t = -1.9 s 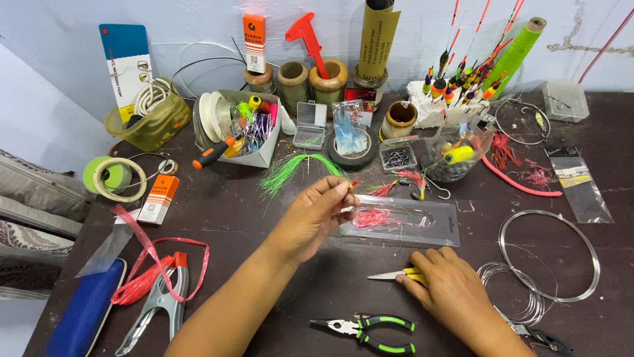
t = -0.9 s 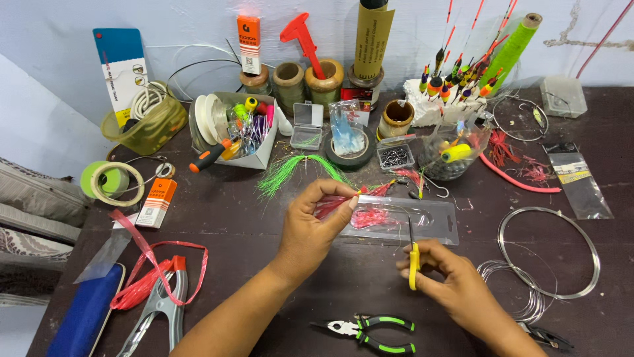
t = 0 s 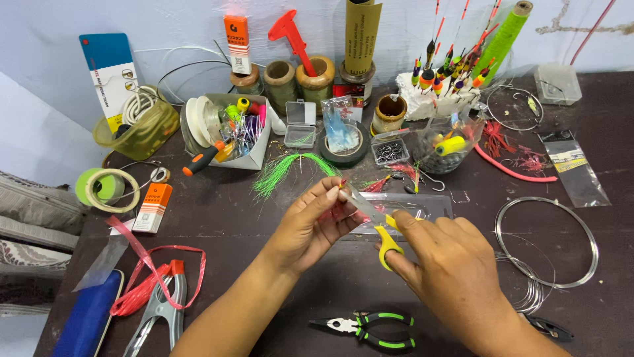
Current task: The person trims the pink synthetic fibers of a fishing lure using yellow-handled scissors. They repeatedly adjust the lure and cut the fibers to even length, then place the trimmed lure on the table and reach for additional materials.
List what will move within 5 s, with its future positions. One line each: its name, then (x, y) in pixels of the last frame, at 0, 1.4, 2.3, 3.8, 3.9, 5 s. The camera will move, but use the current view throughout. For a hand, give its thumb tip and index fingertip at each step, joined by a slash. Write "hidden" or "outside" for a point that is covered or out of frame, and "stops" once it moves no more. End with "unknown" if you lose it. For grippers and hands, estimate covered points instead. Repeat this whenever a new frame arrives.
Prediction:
yellow-handled scissors: (382, 223) (384, 215) (388, 209) (379, 224) (380, 223) (385, 232)
pink fiber fishing lure: (339, 187) (342, 184) (344, 184) (346, 199) (346, 198) (345, 184)
left hand: (335, 192)/(342, 185) (341, 193)/(342, 185) (343, 194)/(344, 185) (354, 202)/(352, 193) (355, 201)/(354, 193) (342, 189)/(344, 182)
right hand: (386, 250)/(395, 216) (387, 236)/(393, 205) (393, 224)/(401, 196) (368, 255)/(382, 229) (371, 252)/(386, 231) (377, 273)/(372, 222)

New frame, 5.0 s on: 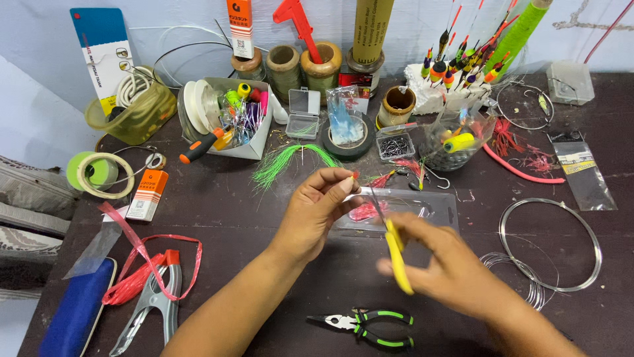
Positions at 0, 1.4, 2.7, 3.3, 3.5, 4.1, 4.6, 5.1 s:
yellow-handled scissors: (390, 231) (377, 232) (386, 234) (389, 242) (387, 242) (406, 250) (397, 233) (398, 230)
pink fiber fishing lure: (351, 179) (355, 184) (364, 194) (371, 212) (369, 212) (349, 203) (352, 206) (352, 207)
left hand: (347, 185)/(350, 177) (352, 189)/(359, 184) (366, 198)/(369, 193) (371, 210)/(373, 208) (369, 210)/(371, 209) (364, 201)/(361, 199) (366, 204)/(362, 201) (368, 206)/(365, 203)
right hand: (380, 273)/(377, 219) (381, 258)/(358, 252) (390, 249)/(374, 257) (399, 247)/(378, 263) (396, 248)/(377, 263) (392, 265)/(394, 240) (396, 256)/(404, 221) (401, 253)/(406, 218)

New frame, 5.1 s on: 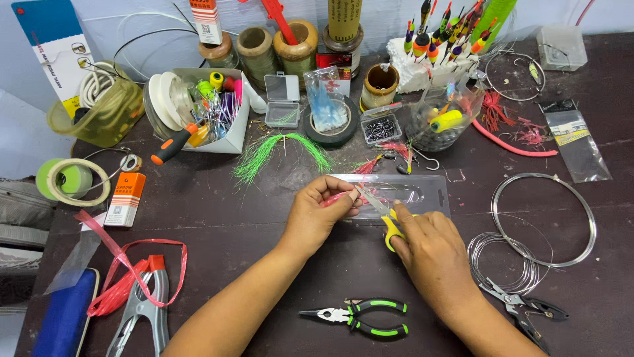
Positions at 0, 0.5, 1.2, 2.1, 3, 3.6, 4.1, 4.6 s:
yellow-handled scissors: (388, 217) (389, 217) (389, 217) (388, 216) (390, 215) (419, 214) (401, 215) (407, 222)
pink fiber fishing lure: (339, 197) (339, 197) (339, 201) (338, 201) (339, 199) (336, 195) (338, 193) (331, 187)
left hand: (355, 195)/(352, 192) (355, 195)/(352, 191) (357, 197)/(354, 197) (357, 199)/(355, 199) (356, 195)/(354, 197) (350, 193)/(350, 187) (355, 194)/(352, 189) (343, 184)/(348, 190)
right hand: (393, 240)/(396, 204) (395, 238)/(399, 208) (396, 239)/(400, 214) (393, 243)/(399, 217) (395, 236)/(400, 218) (419, 232)/(418, 206) (395, 235)/(401, 212) (391, 243)/(394, 221)

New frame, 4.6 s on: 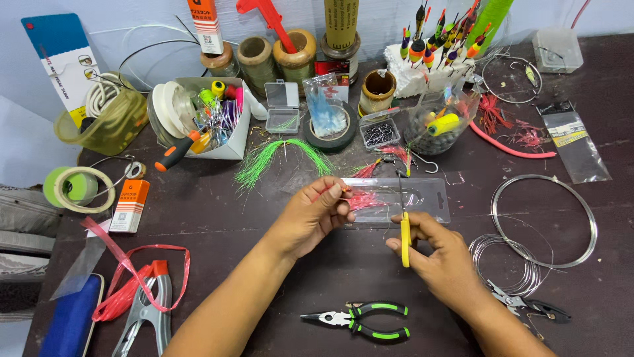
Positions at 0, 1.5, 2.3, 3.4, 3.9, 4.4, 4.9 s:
yellow-handled scissors: (405, 224) (371, 240) (371, 241) (378, 233) stops
pink fiber fishing lure: (329, 190) (356, 199) (355, 201) (362, 196) stops
left hand: (340, 188)/(345, 194) (357, 197)/(355, 206) (358, 197)/(356, 208) (361, 189)/(359, 205) (361, 189)/(360, 199) stops
right hand: (389, 246)/(392, 223) (363, 262)/(353, 250) (361, 266)/(356, 250) (377, 253)/(362, 250) (372, 253)/(363, 250) (367, 253)/(365, 253) (372, 253)/(369, 257)

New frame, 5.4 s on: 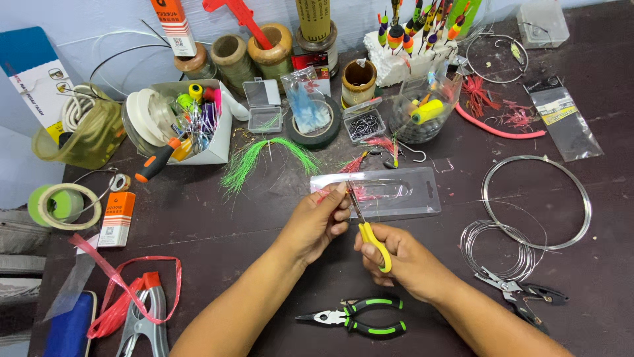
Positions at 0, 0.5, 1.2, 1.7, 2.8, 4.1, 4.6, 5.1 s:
yellow-handled scissors: (365, 228) (364, 228) (364, 225) (363, 228) (385, 221) stops
pink fiber fishing lure: (345, 190) (344, 191) (342, 195) (343, 194) (328, 205) (328, 207) stops
left hand: (344, 186)/(344, 197) (344, 186)/(342, 198) (346, 188)/(345, 199) (345, 188)/(345, 199) (342, 197)/(341, 192) (343, 200)/(342, 194) (345, 203)/(344, 195) (347, 204)/(346, 196)
right hand: (363, 246)/(358, 252) (361, 247)/(357, 253) (363, 243)/(358, 249) (360, 247)/(361, 252) (385, 242)/(391, 209) (388, 240)/(391, 201) (393, 237)/(394, 200) (392, 236)/(394, 201)

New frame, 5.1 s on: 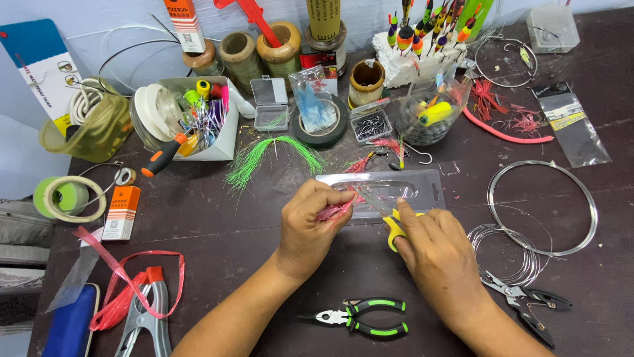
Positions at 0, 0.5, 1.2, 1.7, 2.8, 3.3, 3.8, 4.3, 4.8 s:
yellow-handled scissors: (391, 216) (392, 215) (405, 223) (403, 223) (402, 220) (402, 222) stops
pink fiber fishing lure: (336, 208) (337, 206) (339, 209) (343, 216) (343, 216) (340, 218) (341, 221) (342, 219) (350, 210)
left hand: (353, 203)/(352, 195) (349, 202)/(351, 195) (342, 203)/(352, 198) (344, 205)/(353, 202) (346, 205)/(354, 199) (343, 205)/(354, 201) stops
right hand: (396, 237)/(399, 202) (403, 232)/(402, 210) (410, 249)/(404, 212) (411, 249)/(402, 212) (413, 242)/(407, 204) (413, 248)/(404, 209) (412, 252)/(402, 210) (410, 252)/(403, 210) (414, 255)/(406, 213)

